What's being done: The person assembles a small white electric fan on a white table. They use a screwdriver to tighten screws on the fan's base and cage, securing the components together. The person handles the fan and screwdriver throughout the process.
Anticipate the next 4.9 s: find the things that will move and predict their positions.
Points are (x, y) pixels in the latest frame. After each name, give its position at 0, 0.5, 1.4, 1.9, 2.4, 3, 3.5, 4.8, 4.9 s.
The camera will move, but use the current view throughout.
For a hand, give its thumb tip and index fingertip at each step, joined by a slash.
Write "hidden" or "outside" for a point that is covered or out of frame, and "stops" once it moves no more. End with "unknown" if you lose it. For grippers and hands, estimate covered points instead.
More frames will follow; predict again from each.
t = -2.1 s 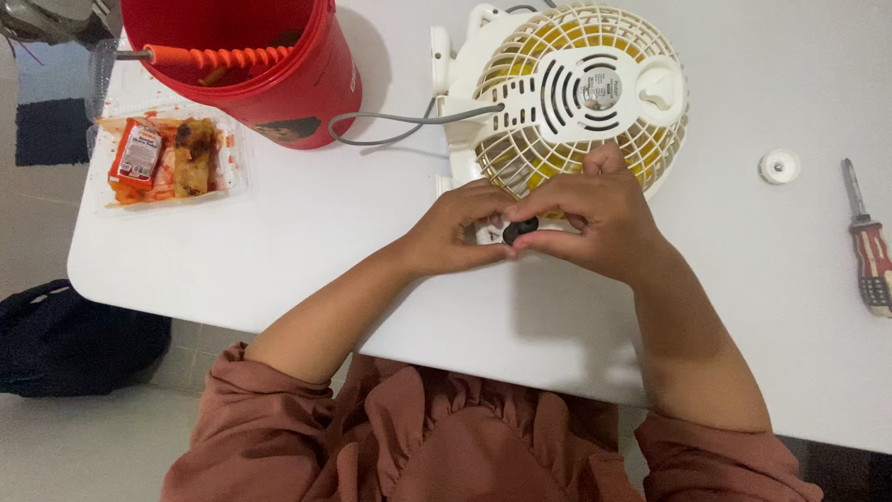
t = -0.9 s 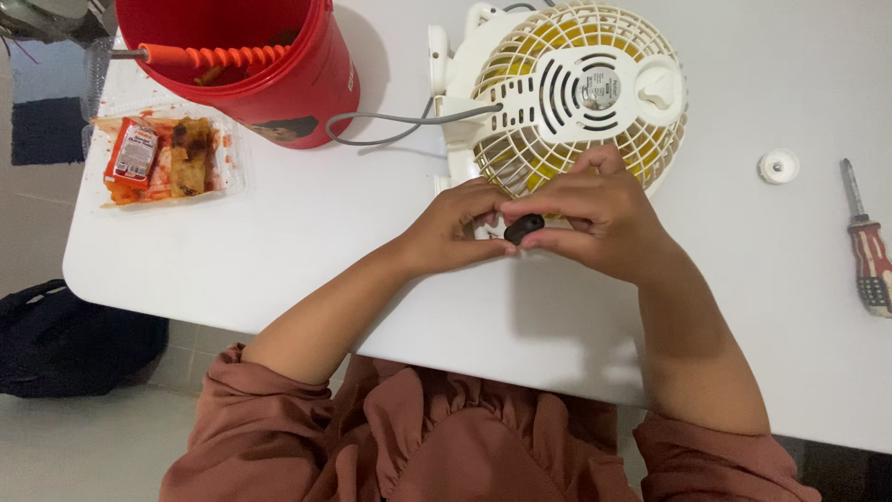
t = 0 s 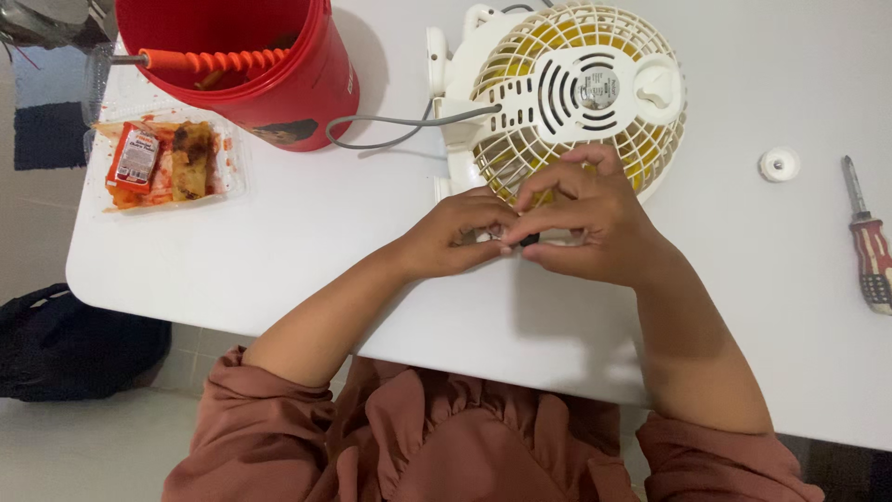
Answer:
black and yellow screwdriver: (524, 238) (527, 237) (521, 233) (519, 230) (521, 230) (517, 225) stops
left hand: (510, 252)/(522, 231) (510, 254)/(520, 230) (506, 251)/(523, 225) (508, 246)/(524, 226) (511, 248)/(519, 222) (510, 252)/(514, 213) (507, 238)/(522, 216) (497, 249)/(515, 208) (499, 253)/(516, 206)
right hand: (518, 263)/(513, 243) (517, 276)/(514, 242) (522, 257)/(519, 233) (518, 245)/(516, 231) (518, 257)/(518, 230) (521, 242)/(517, 216) (524, 235)/(522, 222) (524, 231)/(514, 212) (507, 246)/(517, 208)

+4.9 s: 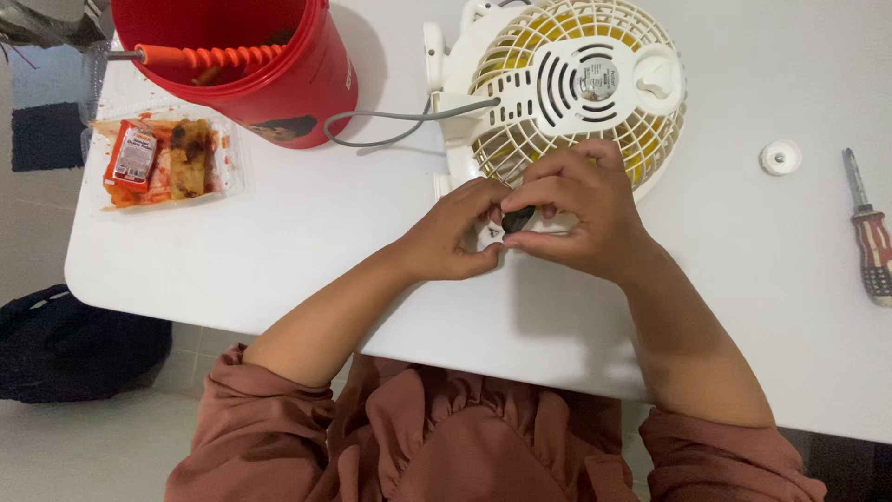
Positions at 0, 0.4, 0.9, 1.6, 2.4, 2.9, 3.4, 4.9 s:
black and yellow screwdriver: (517, 219) (515, 217) (516, 218) (527, 213) (570, 223) (725, 183) (845, 153) (841, 142)
left hand: (498, 252)/(515, 205) (494, 257)/(506, 210) (497, 244)/(510, 201) (502, 241)/(515, 201) (487, 225)/(454, 179) (518, 250)/(514, 208) (520, 249)/(530, 225) (505, 248)/(523, 217)
right hand: (506, 245)/(516, 207) (522, 228)/(516, 204) (524, 228)/(519, 206) (535, 220)/(536, 194) (543, 244)/(554, 221) (596, 213)/(598, 204) (823, 146)/(828, 143) (816, 130)/(840, 102)

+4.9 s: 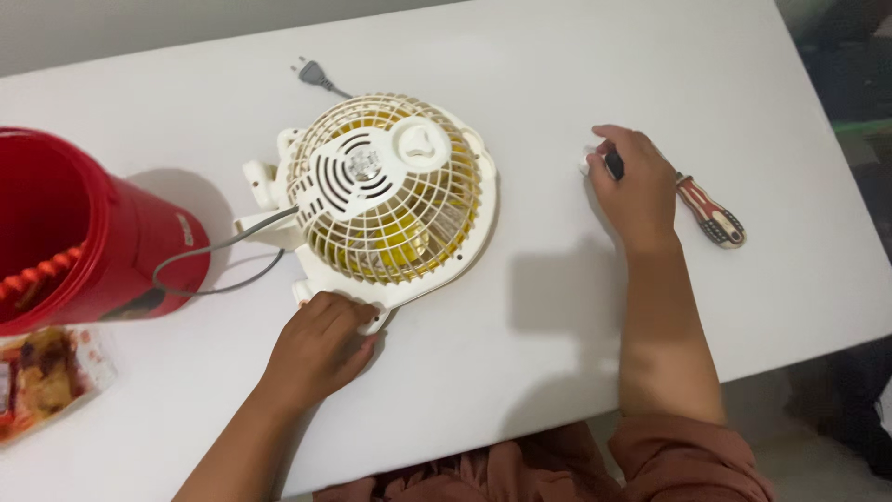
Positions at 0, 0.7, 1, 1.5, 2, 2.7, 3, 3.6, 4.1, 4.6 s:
small white electric fan with yellow blades: (382, 195) (367, 199) (373, 202) (380, 203) (379, 203) (375, 204) (375, 204) (364, 214) (344, 219) (350, 209)
black and yellow screwdriver: (613, 162) (508, 255) (463, 275) (436, 293) (421, 298) (412, 309) (415, 298) (419, 291) (409, 295) (421, 276)
left hand: (371, 344)/(374, 313) (387, 338)/(406, 304) (392, 346)/(405, 303) (392, 346)/(408, 306) (391, 347)/(407, 308) (392, 347)/(403, 308) (392, 342)/(403, 308) (385, 352)/(394, 323) (400, 301)/(413, 258) (411, 291)/(420, 260)
right hand: (593, 157)/(598, 132) (531, 248)/(529, 225) (458, 287)/(477, 245) (434, 304)/(430, 276) (421, 308)/(410, 283) (400, 336)/(384, 302) (407, 318)/(412, 285) (409, 309)/(421, 272) (396, 283)/(414, 274) (397, 282)/(439, 265)

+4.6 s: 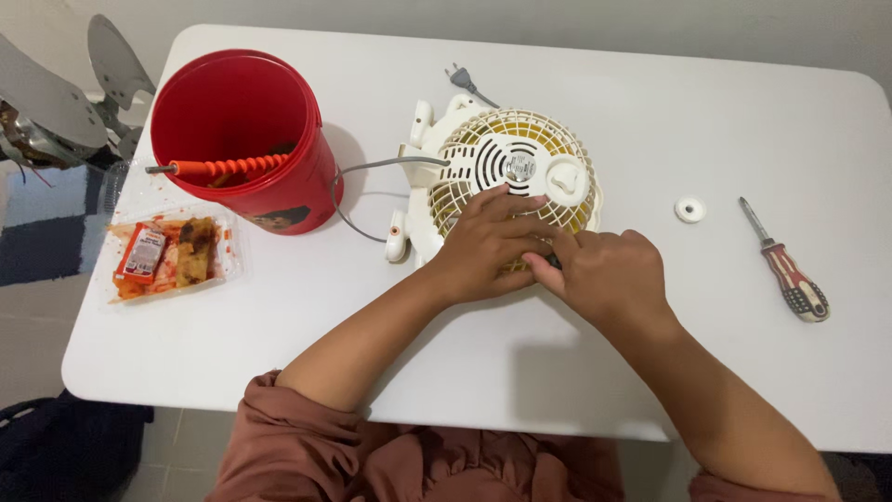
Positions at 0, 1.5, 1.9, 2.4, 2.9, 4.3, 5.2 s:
left hand: (536, 272)/(553, 246) (532, 260)/(553, 243) (540, 252)/(544, 246) (543, 255)/(542, 247) (525, 263)/(548, 241) (503, 275)/(506, 210) (501, 275)/(505, 209)
right hand: (530, 259)/(570, 254) (554, 284)/(593, 279) (569, 289)/(588, 271) (553, 286)/(564, 257) (534, 281)/(552, 258) (546, 271)/(559, 256) (549, 271)/(569, 256)

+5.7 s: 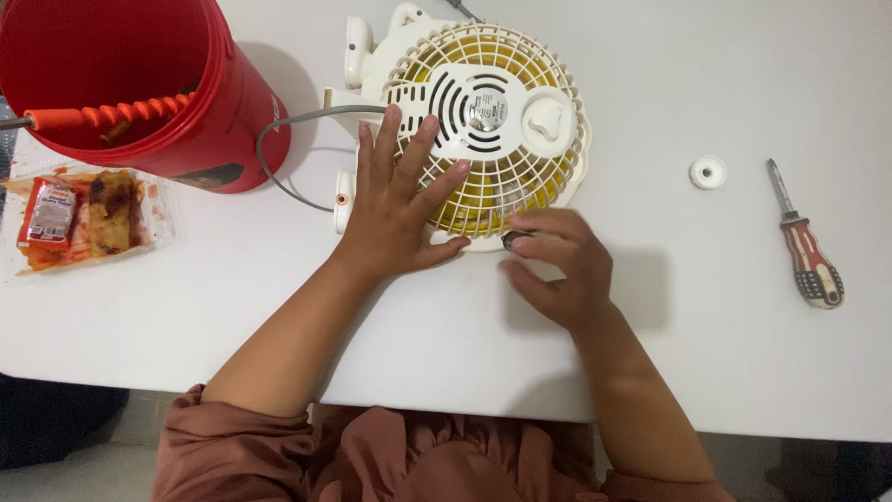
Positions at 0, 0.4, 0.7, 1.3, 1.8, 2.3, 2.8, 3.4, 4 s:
right hand: (501, 259)/(523, 248) (507, 253)/(521, 243) (515, 244)/(530, 232) (514, 256)/(533, 242) (506, 257)/(533, 243) (509, 239)/(543, 225) (509, 241)/(537, 230) (513, 248)/(529, 237) (504, 245)/(537, 234)

